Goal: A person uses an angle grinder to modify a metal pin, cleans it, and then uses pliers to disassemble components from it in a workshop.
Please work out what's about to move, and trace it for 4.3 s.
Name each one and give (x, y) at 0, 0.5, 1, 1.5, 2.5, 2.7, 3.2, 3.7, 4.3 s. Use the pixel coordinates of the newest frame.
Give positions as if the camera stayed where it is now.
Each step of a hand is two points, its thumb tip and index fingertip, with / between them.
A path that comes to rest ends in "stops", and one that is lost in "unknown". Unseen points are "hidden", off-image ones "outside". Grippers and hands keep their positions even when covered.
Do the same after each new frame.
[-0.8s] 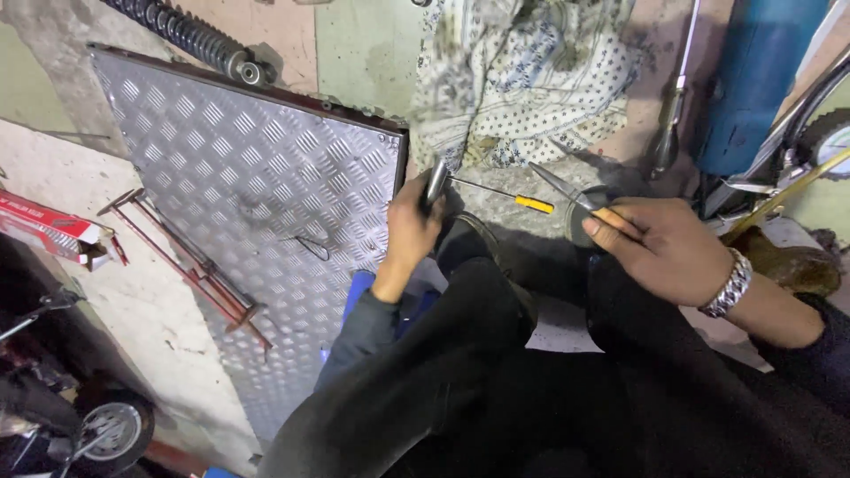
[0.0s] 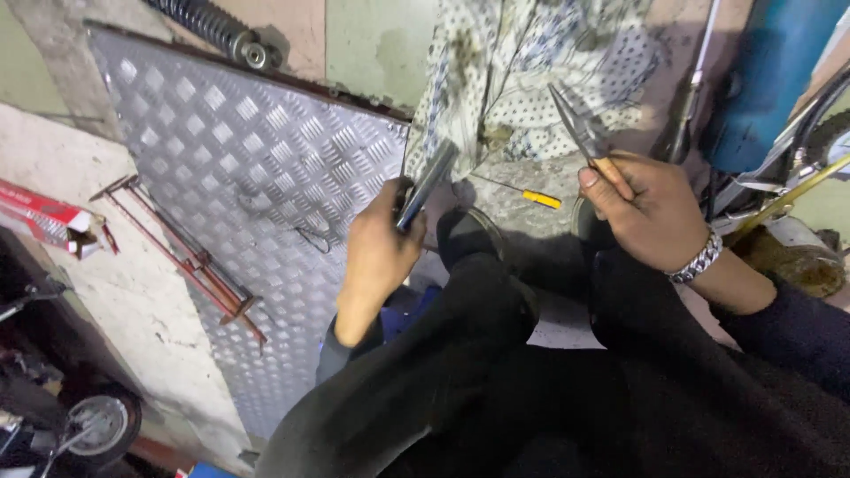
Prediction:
silver metal tube with flange: (425, 186) (320, 168) (437, 139) (427, 129) (370, 171) (371, 172) stops
orange-handled needle-nose pliers: (595, 151) (554, 178) (572, 165) (578, 169) (545, 199) (545, 199) (546, 202) (550, 200) (545, 209)
left hand: (421, 214)/(412, 190) (319, 226)/(290, 196) (455, 137)/(428, 125) (461, 121)/(435, 110) (364, 170)/(379, 155) (365, 171)/(383, 158) (365, 171)/(380, 157) (365, 172)/(379, 162) (370, 176)/(384, 163)
right hand: (585, 168)/(612, 211) (550, 202)/(538, 208) (562, 178)/(570, 216) (570, 177)/(581, 214) (553, 225)/(569, 207) (552, 223)/(573, 208) (552, 228)/(574, 210) (559, 227)/(583, 208) (556, 234)/(578, 209)

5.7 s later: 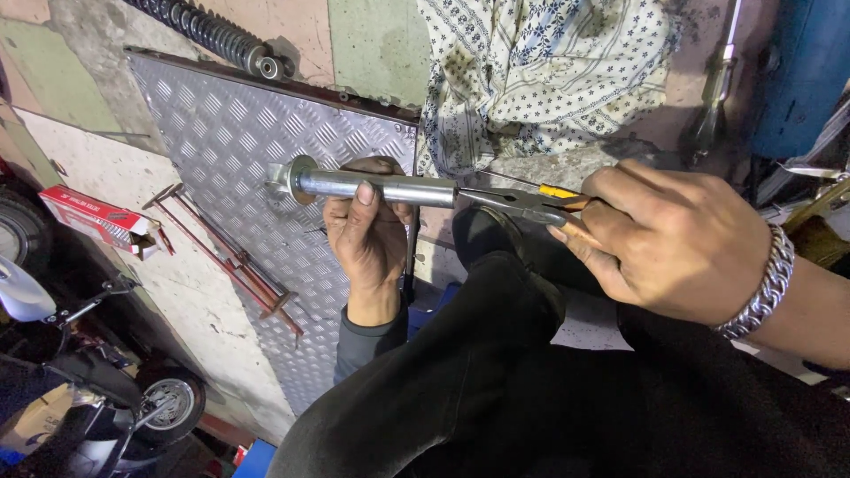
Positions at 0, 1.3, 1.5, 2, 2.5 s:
silver metal tube with flange: (372, 187) (337, 192) (291, 190) (355, 180) (363, 180)
orange-handled needle-nose pliers: (550, 210) (674, 192) (692, 190) (553, 226) (541, 211)
left hand: (369, 188)/(384, 171) (336, 199)/(339, 198) (282, 197)/(293, 193) (348, 180)/(359, 170) (357, 178)/(372, 167)
right hand: (562, 239)/(601, 229) (634, 231)/(657, 222) (705, 213)/(729, 211) (556, 250)/(593, 250) (546, 228)/(564, 209)

